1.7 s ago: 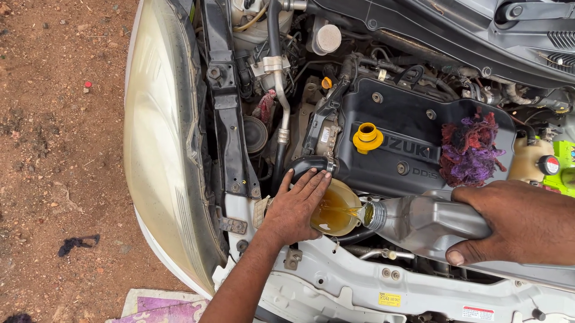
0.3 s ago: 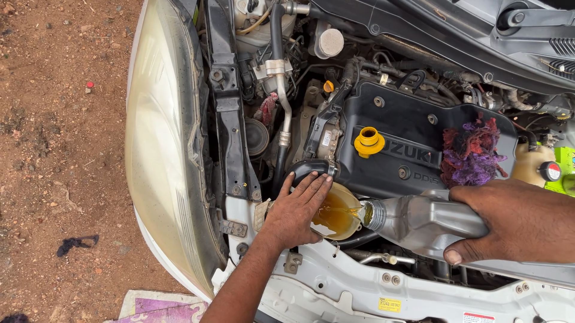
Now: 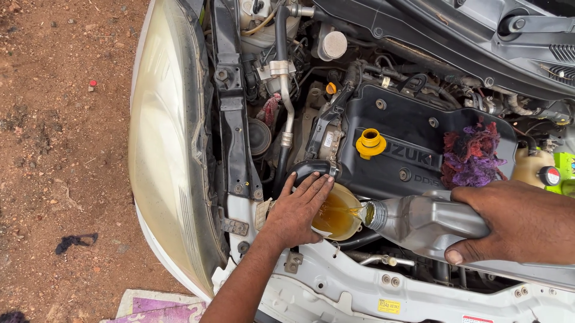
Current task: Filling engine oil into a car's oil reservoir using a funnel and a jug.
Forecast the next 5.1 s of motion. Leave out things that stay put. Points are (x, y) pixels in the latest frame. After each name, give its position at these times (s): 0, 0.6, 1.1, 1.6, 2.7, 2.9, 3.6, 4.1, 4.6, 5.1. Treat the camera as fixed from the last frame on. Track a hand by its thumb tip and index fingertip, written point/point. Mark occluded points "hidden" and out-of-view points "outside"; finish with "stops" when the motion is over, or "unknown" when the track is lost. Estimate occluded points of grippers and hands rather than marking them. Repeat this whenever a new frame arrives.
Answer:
grey engine oil jug: (503, 236) (512, 237) (512, 234) (512, 232) (513, 230) (512, 230) (514, 228) (514, 229) (514, 226) (512, 224)

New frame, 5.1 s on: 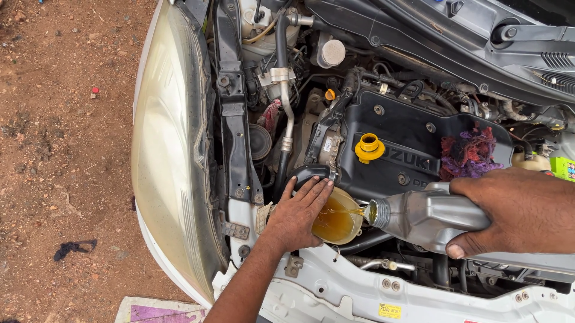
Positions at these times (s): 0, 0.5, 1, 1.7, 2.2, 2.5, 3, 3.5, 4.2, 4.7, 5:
grey engine oil jug: (504, 225) (502, 223) (503, 221) (503, 220) (516, 228) (529, 225) (545, 222) (556, 216) (565, 213) (556, 199) (525, 188)
right hand: (454, 255)/(459, 215) (453, 254)/(458, 216) (452, 254)/(457, 214) (447, 255)/(450, 209) (445, 259)/(452, 218) (454, 262)/(464, 221) (466, 255)/(479, 211) (469, 255)/(480, 203) (458, 263)/(454, 189) (411, 276)/(405, 204) (385, 279)/(368, 203)

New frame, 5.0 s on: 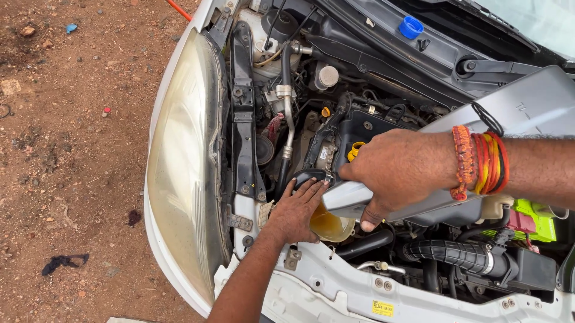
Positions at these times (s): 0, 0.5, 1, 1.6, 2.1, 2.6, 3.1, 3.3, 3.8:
grey engine oil jug: (464, 154) (451, 148) (445, 151) (458, 148) (440, 162) (426, 168) (422, 176) (427, 172) (440, 172)
left hand: (312, 245)/(325, 184) (313, 245)/(326, 188) (311, 247)/(325, 189) (312, 245)/(325, 188) (313, 244)/(328, 193) (313, 243)/(327, 193) (315, 244)/(327, 200) stops
right hand: (370, 231)/(357, 180) (358, 242)/(338, 196) (354, 247)/(335, 199) (362, 240)/(342, 189) (342, 238)/(326, 186) (326, 233)/(325, 184) (325, 233)/(309, 189) (325, 231)/(311, 187) (329, 226)/(327, 184)

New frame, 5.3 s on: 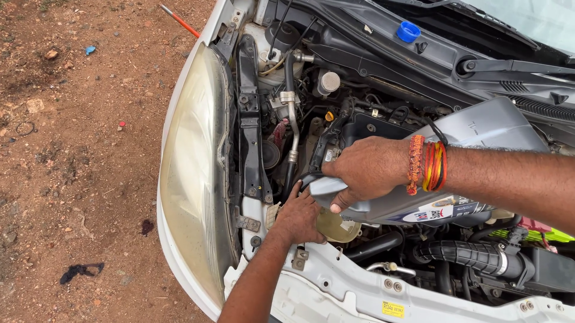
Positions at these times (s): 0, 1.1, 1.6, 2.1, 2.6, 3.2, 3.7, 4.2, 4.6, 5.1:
left hand: (320, 245)/(315, 210) (320, 245)/(320, 203) (320, 245)/(320, 201) (319, 246)/(320, 198) (318, 246)/(322, 194) (317, 245)/(319, 197) (318, 244)/(322, 194) (318, 244)/(320, 197) stops

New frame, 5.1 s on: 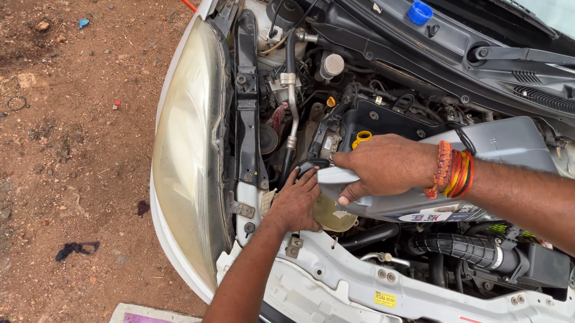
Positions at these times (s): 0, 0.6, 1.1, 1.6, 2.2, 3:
grey engine oil jug: (449, 175) (446, 180) (449, 180) (450, 184) (452, 189) (459, 175)
left hand: (315, 234)/(317, 188) (315, 233)/(322, 179) (316, 233)/(324, 179) (316, 232)/(323, 178) stops
right hand: (344, 208)/(348, 171) (346, 207)/(351, 172) (346, 209)/(353, 174) (346, 206)/(354, 174) (349, 203)/(355, 172) (351, 193)/(358, 160)

